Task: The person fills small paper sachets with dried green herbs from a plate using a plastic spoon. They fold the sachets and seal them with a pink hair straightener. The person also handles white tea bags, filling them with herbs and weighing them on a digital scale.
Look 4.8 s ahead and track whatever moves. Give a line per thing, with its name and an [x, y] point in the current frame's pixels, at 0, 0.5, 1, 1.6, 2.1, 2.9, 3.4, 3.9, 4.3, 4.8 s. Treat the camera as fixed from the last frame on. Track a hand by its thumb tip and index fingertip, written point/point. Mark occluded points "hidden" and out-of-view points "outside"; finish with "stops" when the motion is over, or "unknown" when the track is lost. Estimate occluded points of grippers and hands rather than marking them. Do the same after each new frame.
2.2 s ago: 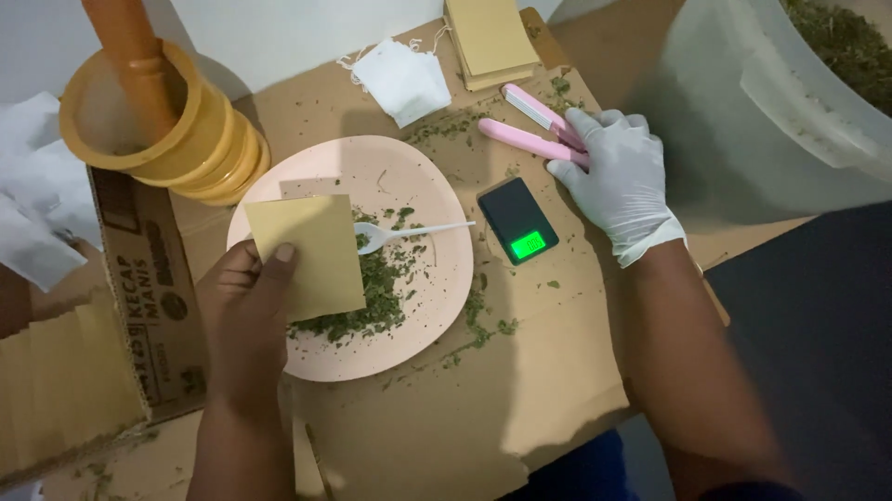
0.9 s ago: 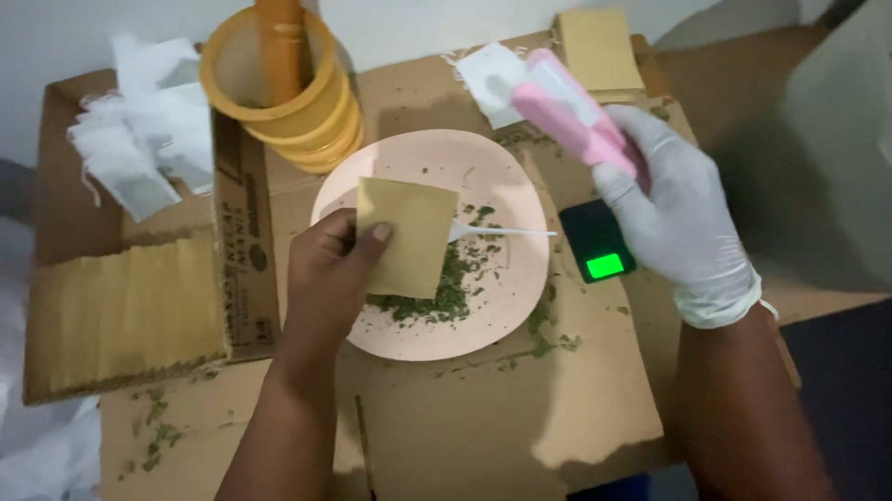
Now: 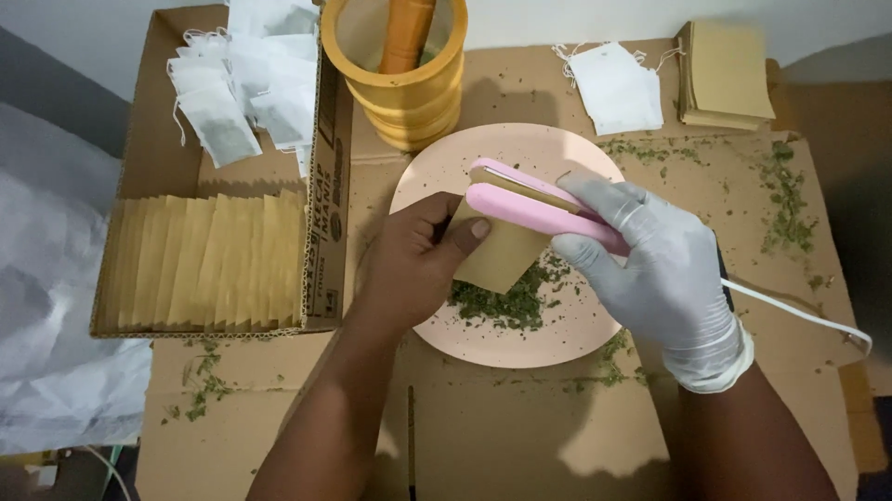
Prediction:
left hand: [480, 224]/[486, 223] [482, 225]/[484, 227] [483, 225]/[486, 227] [485, 229]/[483, 186] [467, 217]/[466, 179] [466, 215]/[463, 185] stops
right hand: [559, 236]/[571, 180] [560, 236]/[572, 183] [554, 237]/[573, 185] [550, 232]/[575, 188] [549, 231]/[570, 192] [547, 234]/[563, 195] stops

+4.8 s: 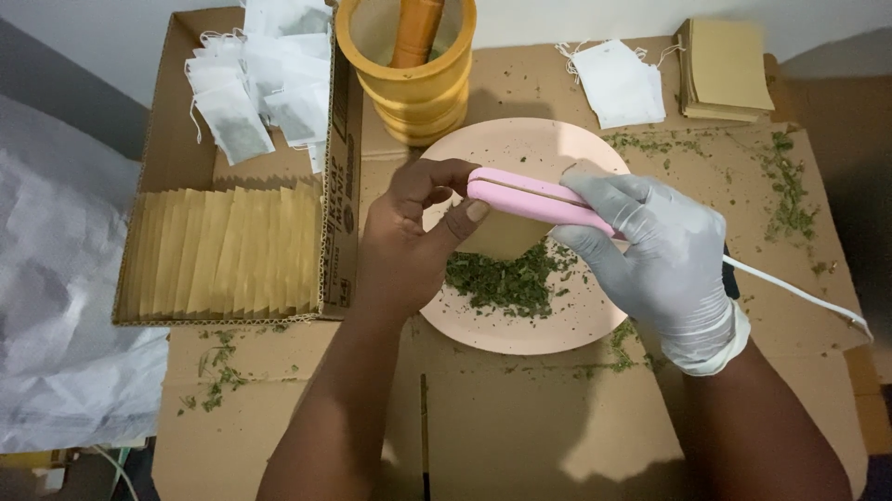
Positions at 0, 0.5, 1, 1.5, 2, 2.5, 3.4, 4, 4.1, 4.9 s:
left hand: [479, 203]/[475, 174] [479, 205]/[475, 175] [479, 202]/[475, 174] [490, 218]/[493, 195] [494, 222]/[490, 219] [494, 224]/[472, 235] [498, 222]/[451, 241] stops
right hand: [556, 216]/[569, 180] [555, 222]/[571, 178] [557, 217]/[568, 183] [559, 216]/[579, 169] [565, 216]/[586, 168] stops

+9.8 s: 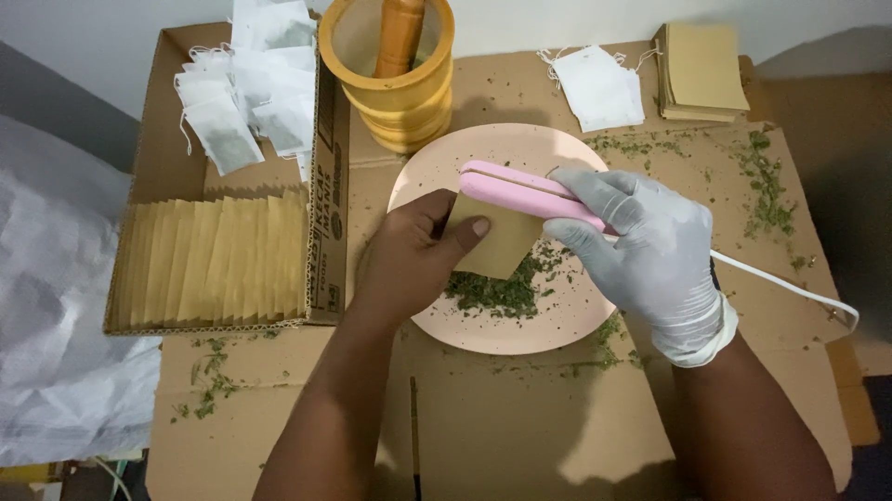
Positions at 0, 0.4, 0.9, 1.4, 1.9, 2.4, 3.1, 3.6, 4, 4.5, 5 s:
pink hair straightener: [563, 199] [564, 199] [563, 200] [736, 124] [733, 165] [712, 183] stops
brown paper sachet: [495, 230] [495, 230] [494, 230] [496, 220] [496, 220] [497, 217] [479, 237] [492, 252] [295, 187] [215, 231] [229, 236]
left hand: [480, 223]/[437, 246] [482, 223]/[442, 245] [480, 224]/[431, 245] [475, 219]/[449, 242] [476, 216]/[476, 224] [479, 213]/[483, 215] [457, 195]/[448, 172] [440, 214]/[470, 173] [238, 219]/[231, 194] [178, 275]/[177, 260] [199, 274]/[193, 257]
right hand: [549, 210]/[560, 176] [551, 211]/[561, 178] [548, 220]/[562, 171] [719, 140]/[729, 138] [718, 182]/[733, 156] [707, 130]/[757, 169] [498, 245]/[492, 210] [524, 233]/[520, 194] [545, 208]/[535, 159] [533, 213]/[519, 170] [537, 214]/[524, 172]

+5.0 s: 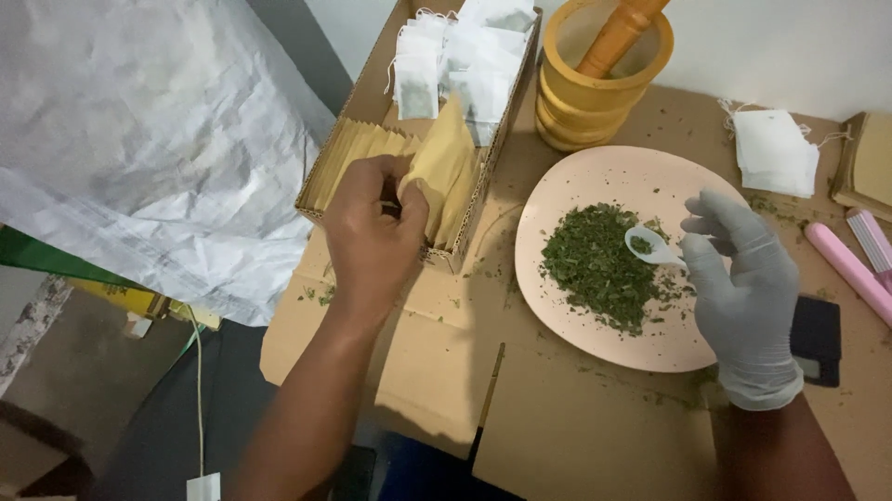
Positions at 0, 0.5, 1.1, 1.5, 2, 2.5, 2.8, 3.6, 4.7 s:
brown paper sachet: [439, 161] [444, 175] [442, 188] [444, 188] [449, 193] [452, 197] [453, 198] hidden hidden
left hand: [407, 183]/[406, 168] [422, 209]/[426, 190] [430, 160]/[425, 155] [438, 164]/[442, 160] [453, 175]/[455, 169] [447, 179]/[456, 174] [447, 174]/[456, 172] [505, 228]/[471, 158] [457, 208]/[416, 146]
right hand: [697, 238]/[701, 196] [702, 237]/[705, 195] [706, 236]/[706, 196] [716, 235]/[720, 191] stops

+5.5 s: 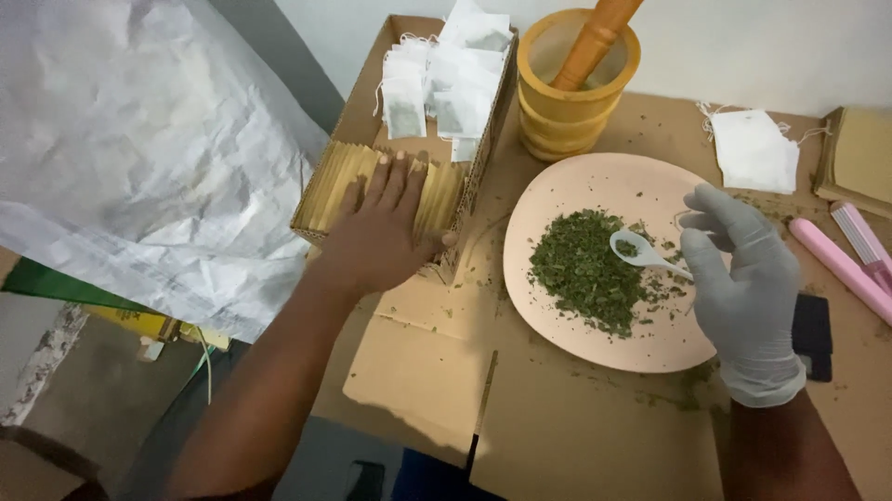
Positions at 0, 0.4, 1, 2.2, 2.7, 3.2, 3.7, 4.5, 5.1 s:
left hand: [454, 231]/[420, 162] [420, 199]/[419, 189] [429, 210]/[415, 214] [496, 226]/[461, 158] [414, 203]/[373, 159] [431, 206]/[391, 155] [432, 219]/[406, 167] [477, 239]/[459, 170] [449, 210]/[450, 154]

